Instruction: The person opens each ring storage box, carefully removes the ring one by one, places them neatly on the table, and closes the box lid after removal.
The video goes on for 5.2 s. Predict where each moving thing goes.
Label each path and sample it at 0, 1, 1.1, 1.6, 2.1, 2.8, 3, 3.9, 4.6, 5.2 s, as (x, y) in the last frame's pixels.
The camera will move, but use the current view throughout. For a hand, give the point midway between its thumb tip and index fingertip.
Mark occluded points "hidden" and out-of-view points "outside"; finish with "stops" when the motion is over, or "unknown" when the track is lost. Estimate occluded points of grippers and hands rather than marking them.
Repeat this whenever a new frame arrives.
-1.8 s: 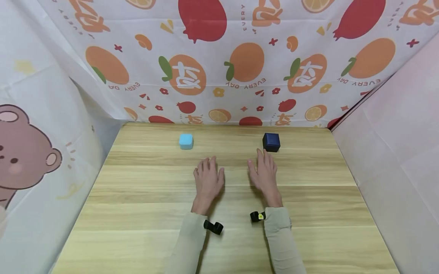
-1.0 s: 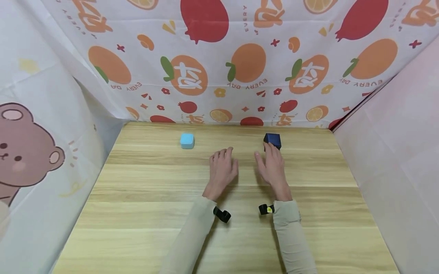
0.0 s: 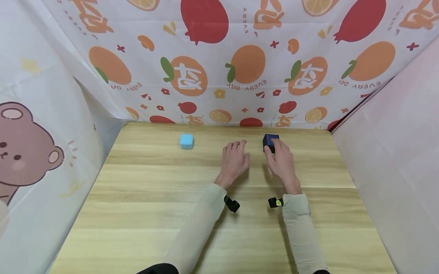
left hand: (235, 148) (249, 142) (250, 142) (252, 140) (255, 140) stops
right hand: (258, 144) (263, 140) (263, 139) (264, 138) (263, 138) (263, 139) stops

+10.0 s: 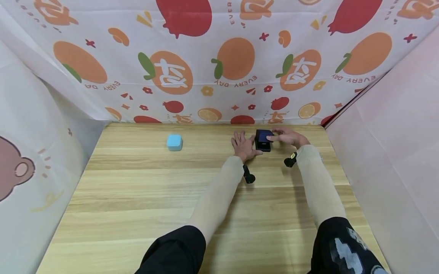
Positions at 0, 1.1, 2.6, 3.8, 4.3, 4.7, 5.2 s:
right hand: (257, 134) (259, 129) (258, 127) (261, 131) (261, 138) (258, 142) (256, 143)

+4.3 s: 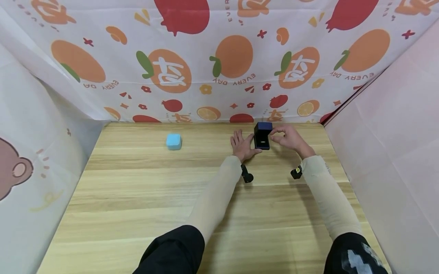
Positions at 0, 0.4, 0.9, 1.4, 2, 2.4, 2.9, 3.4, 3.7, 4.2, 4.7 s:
right hand: (260, 136) (257, 140) (255, 141) (254, 142) (253, 142) (253, 142) (253, 142) (253, 142) (253, 141) (254, 139) (259, 139)

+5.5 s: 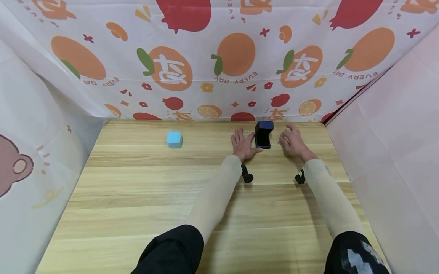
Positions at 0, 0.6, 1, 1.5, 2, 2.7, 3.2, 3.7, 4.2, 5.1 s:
right hand: (272, 139) (269, 139) (270, 138) (268, 129) (260, 120) (252, 117) (235, 116) (216, 119) (198, 124) (170, 131)

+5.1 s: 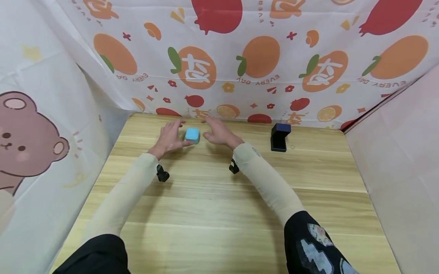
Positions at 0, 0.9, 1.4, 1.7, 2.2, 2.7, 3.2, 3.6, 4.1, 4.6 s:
right hand: (191, 127) (181, 134) (180, 135) (180, 136) (180, 137) (180, 136) (180, 135) (180, 134) stops

